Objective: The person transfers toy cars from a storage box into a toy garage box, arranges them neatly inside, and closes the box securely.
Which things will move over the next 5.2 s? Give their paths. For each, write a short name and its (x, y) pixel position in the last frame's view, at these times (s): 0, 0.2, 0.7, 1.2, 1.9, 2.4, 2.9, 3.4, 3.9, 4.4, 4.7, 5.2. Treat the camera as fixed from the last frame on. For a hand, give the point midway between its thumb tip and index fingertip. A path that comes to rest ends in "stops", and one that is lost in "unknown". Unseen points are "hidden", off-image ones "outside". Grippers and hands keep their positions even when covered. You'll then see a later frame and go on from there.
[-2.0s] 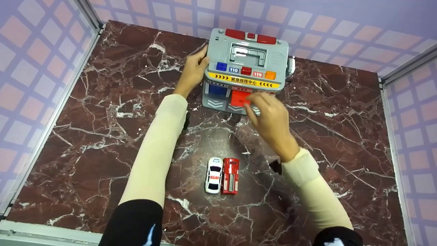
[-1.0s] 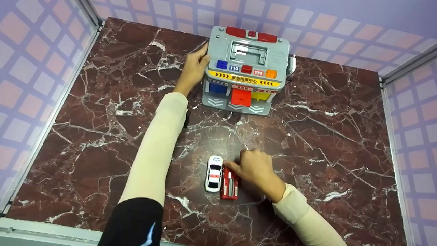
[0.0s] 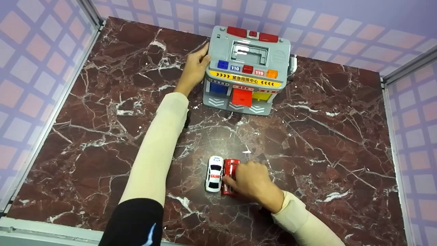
red toy fire truck: (230, 177) (231, 176) (231, 175) (234, 168) (237, 156) (237, 150) (238, 143) (238, 137) (239, 132) (239, 128) (240, 125) (240, 121)
right hand: (232, 178) (232, 176) (232, 177) (234, 173) (237, 160) (237, 154) (238, 146) (237, 141) (238, 137) (239, 132) (239, 129) (240, 126)

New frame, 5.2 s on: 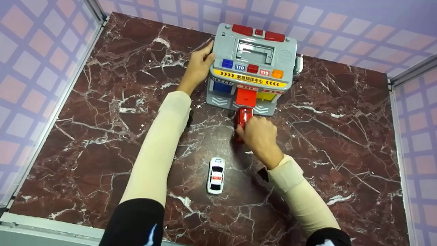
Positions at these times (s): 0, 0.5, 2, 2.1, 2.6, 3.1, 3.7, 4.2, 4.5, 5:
red toy fire truck: (244, 122) (244, 118) (243, 111) (243, 111) (243, 109) (244, 109) hidden hidden hidden hidden
right hand: (243, 126) (243, 124) (242, 118) (242, 117) (242, 115) (242, 114) (242, 112) (241, 105) stops

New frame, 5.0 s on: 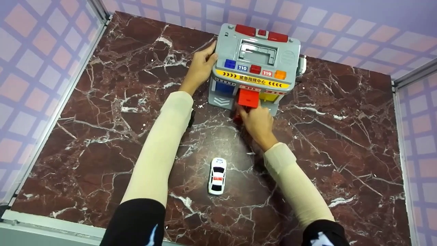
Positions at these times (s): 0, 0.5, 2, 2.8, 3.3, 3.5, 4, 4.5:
right hand: (242, 104) (247, 100) (247, 106) (250, 103) (252, 103) (252, 103) stops

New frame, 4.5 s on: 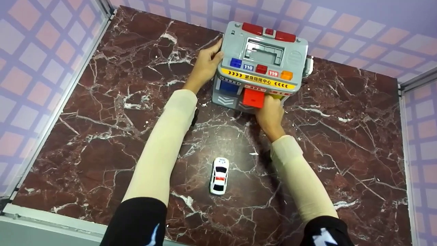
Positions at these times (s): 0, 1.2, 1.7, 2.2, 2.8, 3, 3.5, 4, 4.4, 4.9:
right hand: (258, 100) (271, 81) (255, 74) (253, 72) (253, 71) (253, 71) (256, 69) (257, 68) (252, 74) (233, 75)

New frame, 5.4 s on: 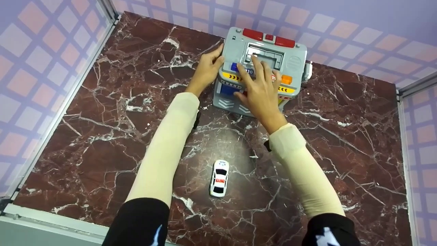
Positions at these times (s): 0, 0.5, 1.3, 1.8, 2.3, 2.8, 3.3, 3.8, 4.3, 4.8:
white toy police car: (220, 178) (220, 178) (220, 178) (220, 178) (220, 178) (220, 178) (219, 178) (219, 179) (221, 166) (223, 149)
right hand: (233, 77) (233, 76) (233, 74) (235, 82) (217, 138) (214, 171) (211, 181) (212, 184) (214, 171) (218, 156)

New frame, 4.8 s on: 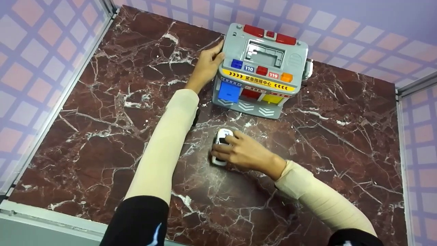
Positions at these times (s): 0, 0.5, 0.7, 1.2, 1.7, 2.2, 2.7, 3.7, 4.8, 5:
white toy police car: (222, 147) (223, 139) (223, 138) (222, 128) (223, 120) (223, 115) (222, 110) hidden (223, 106) (223, 106)
right hand: (217, 153) (217, 140) (217, 139) (215, 129) (219, 122) (215, 115) (214, 109) (214, 115) (211, 115) (211, 114)

